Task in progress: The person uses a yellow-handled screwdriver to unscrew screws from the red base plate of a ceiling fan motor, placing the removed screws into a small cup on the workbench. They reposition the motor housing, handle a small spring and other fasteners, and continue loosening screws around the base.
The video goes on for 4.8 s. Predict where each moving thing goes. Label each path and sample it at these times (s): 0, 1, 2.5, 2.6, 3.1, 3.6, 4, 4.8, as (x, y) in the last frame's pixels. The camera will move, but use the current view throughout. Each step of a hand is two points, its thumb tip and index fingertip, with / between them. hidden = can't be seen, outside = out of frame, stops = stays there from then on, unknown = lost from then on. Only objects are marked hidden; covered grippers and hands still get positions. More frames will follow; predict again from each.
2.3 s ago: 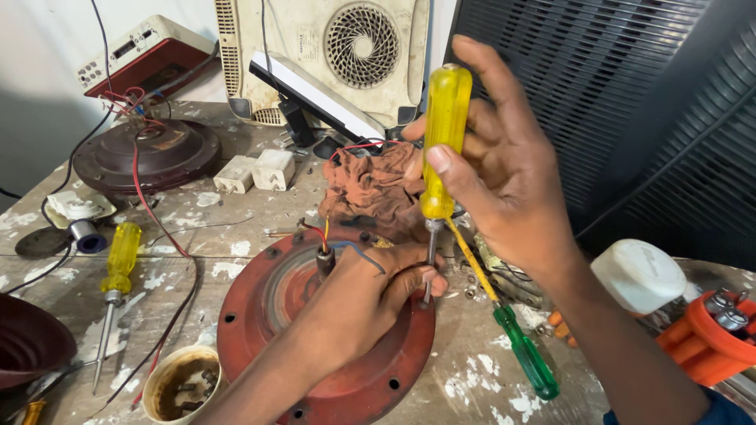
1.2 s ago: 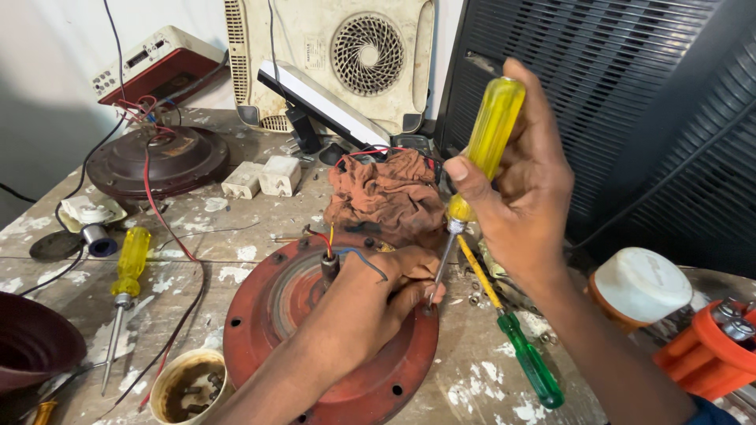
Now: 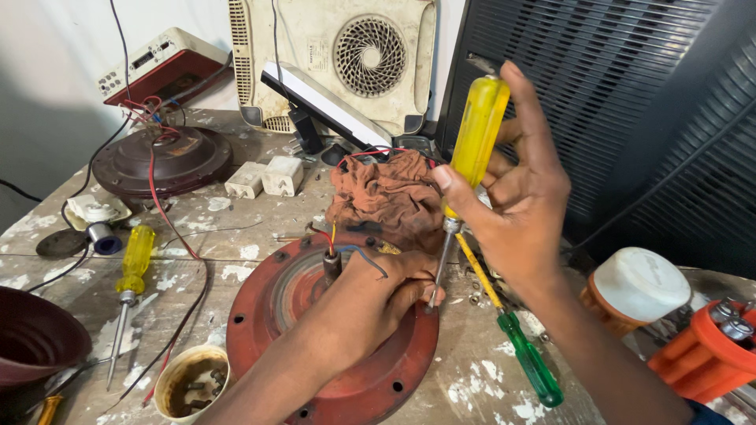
large yellow-handled screwdriver: (462, 189) (519, 197) (662, 239) (644, 233) (686, 234) (709, 243) (672, 227) (634, 235)
red ceiling fan motor: (332, 327) (332, 327) (393, 403) (397, 405) (391, 392) (396, 393) (394, 380) (386, 377)
small metal screw with washer: (430, 307) (459, 326) outside outside outside outside (608, 413) (580, 402)
left hand: (427, 291)/(434, 287) (436, 338)/(460, 296) (542, 352)/(561, 317) (552, 356)/(588, 310) (540, 395)/(508, 342) (555, 398)/(522, 344) (530, 366)/(506, 340) (496, 352)/(492, 335)
right hand: (444, 169)/(513, 75) (545, 167)/(603, 74) (628, 218)/outside (615, 215)/outside (664, 194)/outside (720, 188)/outside (725, 166)/outside (617, 200)/(735, 74)

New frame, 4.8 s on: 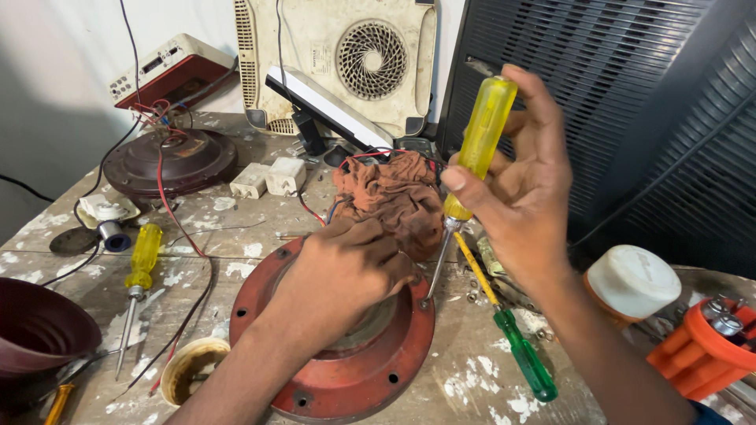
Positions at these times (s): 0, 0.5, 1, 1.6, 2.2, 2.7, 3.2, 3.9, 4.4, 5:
large yellow-handled screwdriver: (465, 188) (468, 188) (486, 184) (525, 193) (527, 187) (518, 184) (515, 176) (536, 137) (633, 154) (701, 174)
red ceiling fan motor: (333, 325) (338, 323) (346, 320) (369, 326) (371, 323) (365, 323) (363, 321) (380, 293) (407, 305) (411, 312)
small metal screw with washer: (424, 305) (428, 302) (439, 300) (478, 307) (483, 303) (477, 303) (467, 294) (507, 246) (603, 273) (646, 321)
left hand: (392, 285)/(390, 273) (391, 284)/(395, 273) (415, 284)/(403, 273) (446, 288)/(434, 280) (454, 292)/(441, 274) (445, 285)/(429, 273) (439, 279)/(434, 260) (482, 243)/(454, 228) (537, 294)/(505, 248) (534, 335)/(530, 290)
right hand: (452, 163)/(515, 74) (476, 164)/(518, 72) (508, 163)/(535, 70) (529, 166)/(575, 78) (516, 159)/(575, 66) (509, 162)/(575, 68) (524, 155)/(599, 74) (556, 106)/(587, 48) (591, 126)/(719, 34) (738, 102)/outside

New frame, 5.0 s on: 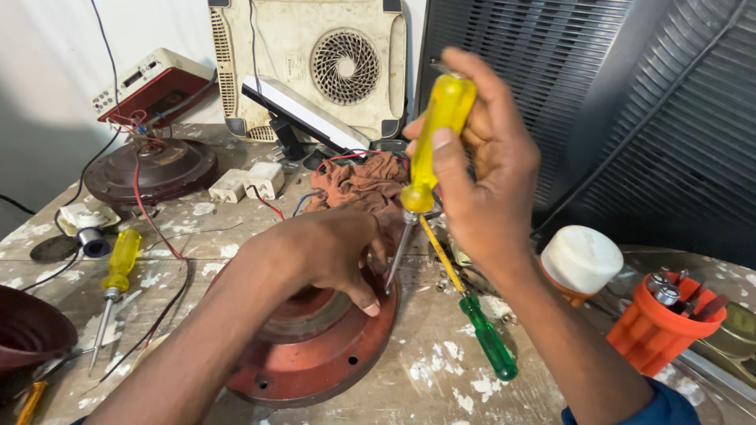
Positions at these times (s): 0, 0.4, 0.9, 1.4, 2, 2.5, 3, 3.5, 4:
large yellow-handled screwdriver: (424, 177) (422, 184) (488, 162) (473, 163) (469, 164) (481, 156) (473, 157) (454, 161) (445, 153)
small metal screw with washer: (386, 292) (386, 292) hidden hidden hidden hidden (398, 270) (395, 273) (392, 259)
left hand: (367, 315)/(379, 278) (374, 308)/(374, 282) (376, 302)/(384, 281) (378, 302)/(376, 279) (377, 300)/(394, 284) (394, 295)/(389, 266) (383, 302)/(406, 265) (377, 288)/(391, 268) (374, 257)/(388, 259)
right hand: (438, 123)/(455, 51) (433, 130)/(454, 74) (509, 83)/(539, 57) (484, 85)/(513, 61) (482, 90)/(508, 67) (503, 78)/(529, 60) (495, 98)/(528, 72) (468, 102)/(503, 75) (458, 94)/(485, 66)

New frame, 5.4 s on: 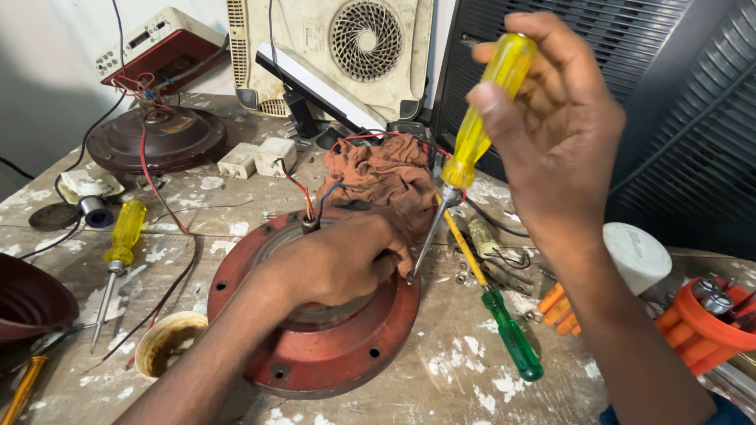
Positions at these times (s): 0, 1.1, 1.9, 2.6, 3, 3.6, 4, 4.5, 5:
large yellow-handled screwdriver: (467, 153) (461, 153) (458, 153) (461, 148) (552, 122) (506, 156) (421, 229) (378, 252) (398, 252)
small metal screw with washer: (410, 280) (402, 279) (406, 278) (412, 276) (421, 224) (412, 241) (320, 281) (338, 297) hidden
left hand: (388, 267)/(403, 270) (386, 268)/(399, 271) (394, 293)/(396, 272) (408, 285)/(407, 266) (419, 233)/(422, 223) (398, 251)/(422, 241) (312, 299)/(325, 260) (322, 323)/(329, 292) (353, 286)/(345, 257)
right hand: (477, 90)/(517, 24) (472, 91)/(530, 7) (455, 106)/(505, 9) (480, 96)/(518, 8) (613, 78)/(681, 23) (543, 72)/(528, 47) (348, 294)/(334, 249) (367, 301)/(382, 278) (404, 294)/(375, 284)

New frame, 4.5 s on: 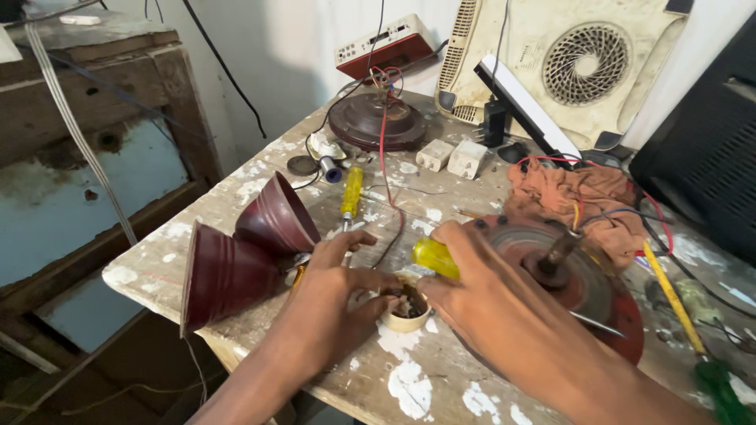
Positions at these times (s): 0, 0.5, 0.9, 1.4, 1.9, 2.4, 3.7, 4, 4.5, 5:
large yellow-handled screwdriver: (455, 262) (475, 269) (689, 266) outside (718, 250) (665, 256) (671, 262) (663, 265) (652, 284) (671, 306)
red ceiling fan motor: (546, 289) (546, 289) (546, 289) (573, 311) (556, 305) (552, 302) (569, 315) (559, 314) (544, 312) (537, 313)
left hand: (385, 308)/(398, 283) (422, 286)/(423, 256) (589, 317)/(568, 247) (640, 222)/(622, 239) (643, 242)/(592, 249) (610, 421)/(531, 232) outside/(560, 263) outside/(565, 264) (517, 421)/(569, 256) (455, 362)/(573, 251)
right hand: (431, 304)/(451, 288) (469, 311)/(444, 291) (638, 272)/(620, 242) outside (645, 239)/(636, 232) (616, 255)/(636, 277) (632, 266)/(611, 258) (623, 271)/(618, 264) (621, 291)/(618, 255) (637, 313)/(647, 309)

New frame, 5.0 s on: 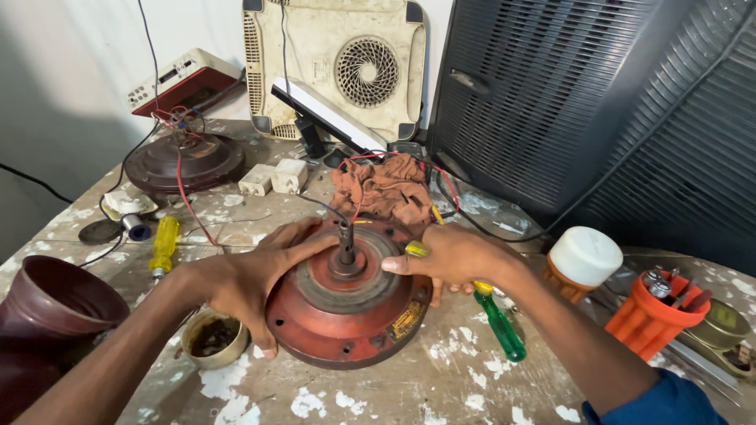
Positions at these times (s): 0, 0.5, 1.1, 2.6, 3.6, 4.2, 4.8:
large yellow-handled screwdriver: (421, 250) (484, 176) (426, 199) (399, 200) (396, 202) (380, 200) (375, 198)
left hand: (264, 359)/(343, 233) (313, 359)/(294, 193) (377, 219)/(349, 159) (309, 176)/(342, 192) (350, 221)/(351, 220) stops
right hand: (391, 265)/(417, 257) (514, 76)/(484, 114) (431, 110)/(434, 138) (377, 131)/(407, 106) (367, 168)/(393, 120) (370, 180)/(376, 104) (363, 177)/(364, 100)

